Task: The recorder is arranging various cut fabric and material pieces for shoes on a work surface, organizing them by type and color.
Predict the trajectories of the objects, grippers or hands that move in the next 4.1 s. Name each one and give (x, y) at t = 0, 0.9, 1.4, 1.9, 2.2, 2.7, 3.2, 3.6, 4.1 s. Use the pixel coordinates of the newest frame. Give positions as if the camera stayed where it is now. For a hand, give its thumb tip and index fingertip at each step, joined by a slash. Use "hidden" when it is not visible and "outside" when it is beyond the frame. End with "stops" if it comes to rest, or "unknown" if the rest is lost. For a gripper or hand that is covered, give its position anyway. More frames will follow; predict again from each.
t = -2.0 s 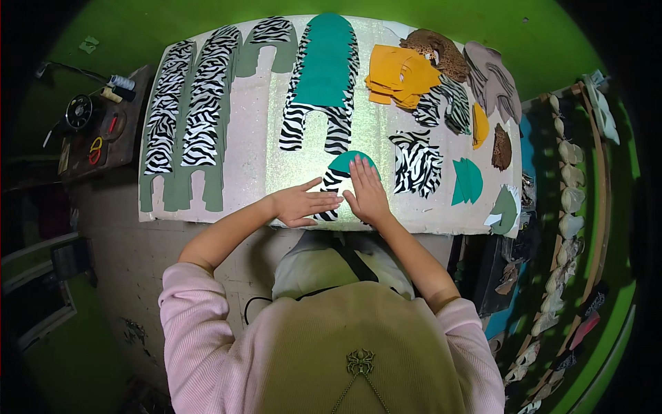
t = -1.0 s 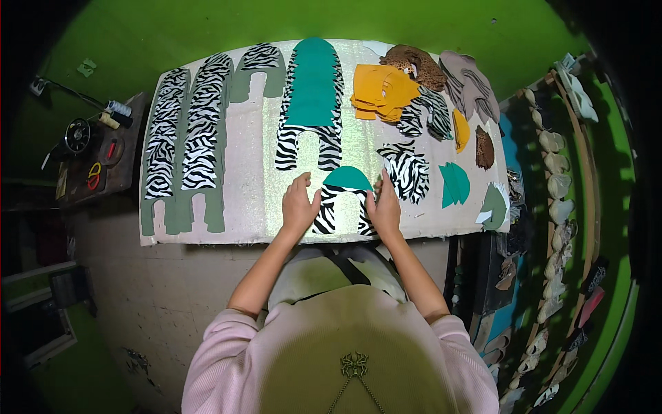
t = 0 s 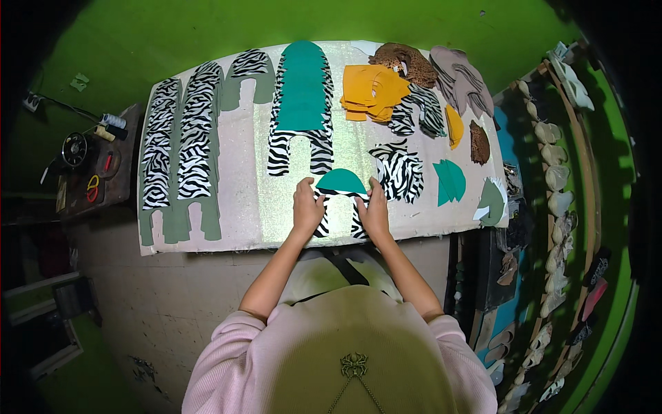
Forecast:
zebra-print U-shaped shoe upper: (340, 196) (338, 193) (317, 181) (300, 151) (302, 146) stops
teal half-round toe cap: (340, 182) (338, 180) (315, 167) (299, 138) (301, 132) stops
left hand: (322, 198)/(312, 180) (322, 208)/(309, 189) (305, 199)/(293, 175) (288, 167)/(276, 146) (291, 161)/(279, 140) (289, 159)/(278, 141) (289, 150)/(260, 130) (299, 152)/(265, 126) unknown
right hand: (357, 199)/(373, 178) (356, 198)/(366, 181) (338, 185)/(341, 171) (322, 152)/(321, 143) (322, 147)/(322, 139) (320, 148)/(321, 139) (309, 155)/(331, 127) (305, 155)/(332, 126) (311, 151)/(333, 126)

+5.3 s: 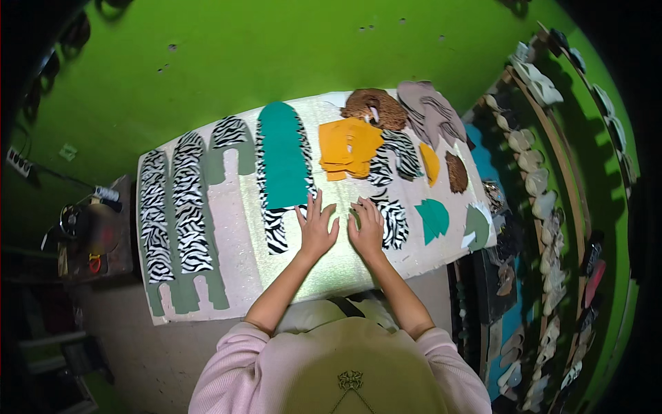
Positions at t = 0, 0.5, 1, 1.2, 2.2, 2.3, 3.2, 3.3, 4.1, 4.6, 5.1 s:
zebra-print U-shaped shoe upper: hidden (394, 142) (394, 142) (394, 142) (398, 145) (394, 160) (338, 240) stops
left hand: (336, 221)/(333, 206) (369, 196)/(369, 185) (371, 173)/(369, 162) (374, 168)/(371, 156) (392, 178)/(403, 165) (383, 197)/(394, 186) (329, 287)/(339, 278) (333, 289)/(341, 278) (416, 234)/(427, 225) (422, 222)/(432, 213) (422, 222)/(432, 212)
right hand: (350, 218)/(354, 205) (403, 204)/(405, 198) (410, 179)/(412, 173) (405, 175)/(411, 161) (425, 183)/(423, 171) (416, 198)/(413, 188) (370, 281)/(360, 274) (369, 281)/(360, 273) (430, 245)/(433, 237) (429, 228)/(435, 217) (430, 227)/(434, 221)

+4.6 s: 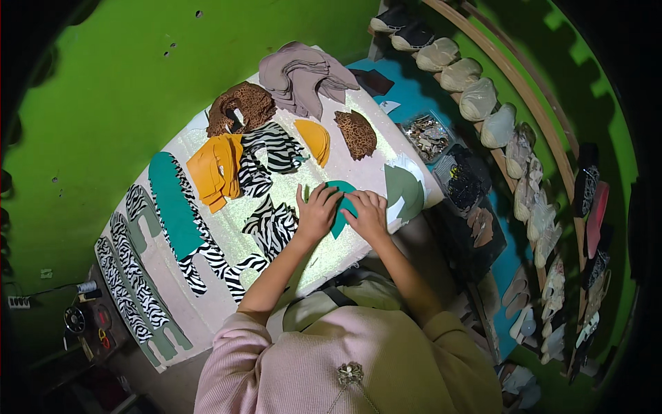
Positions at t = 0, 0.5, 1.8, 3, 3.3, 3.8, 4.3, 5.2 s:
teal half-round toe cap: (340, 201) (340, 201) (341, 199) (343, 201) (359, 208) (368, 233) (292, 250) (248, 257)
left hand: (334, 206)/(340, 193) (334, 206)/(339, 193) (333, 203)/(318, 185) (333, 211)/(325, 194) (337, 212)/(326, 195) (336, 214)/(327, 201) (296, 250)/(283, 239) (237, 271)/(235, 270)
right hand: (344, 210)/(348, 195) (346, 208)/(348, 200) (334, 188)/(330, 182) (349, 207)/(345, 203) (364, 220)/(360, 217) (361, 223)/(355, 217) (297, 245)/(290, 239) (252, 253)/(243, 241)

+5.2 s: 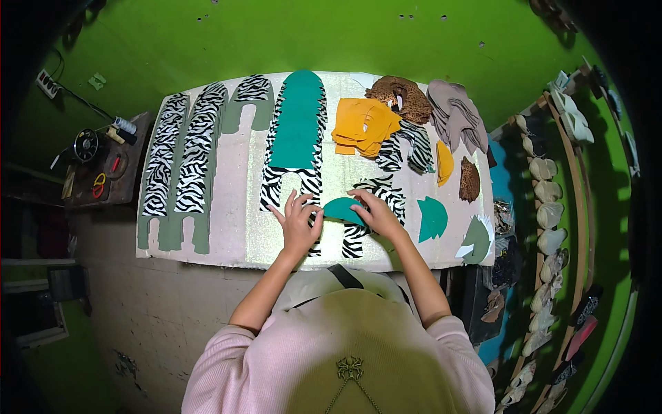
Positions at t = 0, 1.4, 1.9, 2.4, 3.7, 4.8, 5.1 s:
teal half-round toe cap: (344, 209) (331, 205) (330, 206) (331, 207) (334, 204) (333, 206) (327, 204)
left hand: (321, 214)/(319, 212) (310, 212)/(307, 210) (317, 233)/(318, 225) (315, 233)/(321, 215) (316, 231)/(319, 213) (320, 237)/(309, 217) (311, 237)/(306, 229)
right hand: (352, 207)/(350, 193) (339, 202)/(330, 198) (341, 202)/(333, 197) (340, 202)/(333, 197) (346, 230)/(346, 216) (348, 247)/(359, 224) (343, 244)/(349, 229)

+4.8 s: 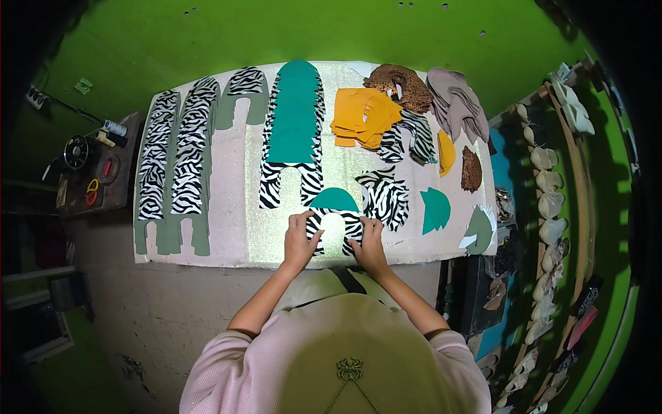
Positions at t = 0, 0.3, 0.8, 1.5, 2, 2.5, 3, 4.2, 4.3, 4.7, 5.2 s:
zebra-print U-shaped shoe upper: (333, 212) (328, 210) (290, 179) stops
teal half-round toe cap: (334, 200) (329, 199) (290, 164) stops
zebra-print U-shaped shoe upper: hidden hidden hidden hidden hidden (414, 123) (414, 123) (413, 121) (414, 121) (421, 128) (409, 147)
left hand: (322, 232)/(310, 213) (313, 232)/(308, 225) (274, 202)/(271, 194) (275, 197)/(272, 188) (276, 198)/(275, 189) (325, 202)/(324, 188) (372, 189)/(373, 175) (379, 149)/(380, 136) (379, 148)/(380, 136) (402, 154)/(409, 145) (375, 178)/(389, 167)
right hand: (351, 240)/(362, 217) (346, 238)/(352, 223) (312, 205)/(317, 187) (309, 199)/(316, 181) (311, 202)/(315, 181) (332, 203)/(335, 188) (390, 191)/(395, 178) (435, 150)/(434, 142) (436, 150)/(435, 142) (440, 163)/(440, 155) (426, 189)/(424, 183)

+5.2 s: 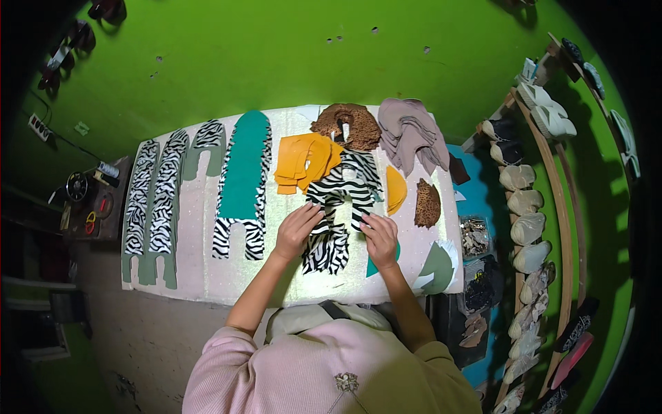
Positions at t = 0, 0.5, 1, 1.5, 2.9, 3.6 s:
zebra-print U-shaped shoe upper: (340, 190) (274, 236) (276, 251) stops
left hand: (310, 224)/(321, 212) (258, 271)/(264, 258) (262, 288)/(269, 273) (277, 289)/(274, 273) (369, 265)/(382, 228) (368, 266)/(383, 234)
right hand: (366, 231)/(361, 225) (304, 275)/(293, 270) (303, 293)/(293, 287) (298, 294)/(292, 286) (372, 258)/(383, 241) (380, 256)/(385, 242)

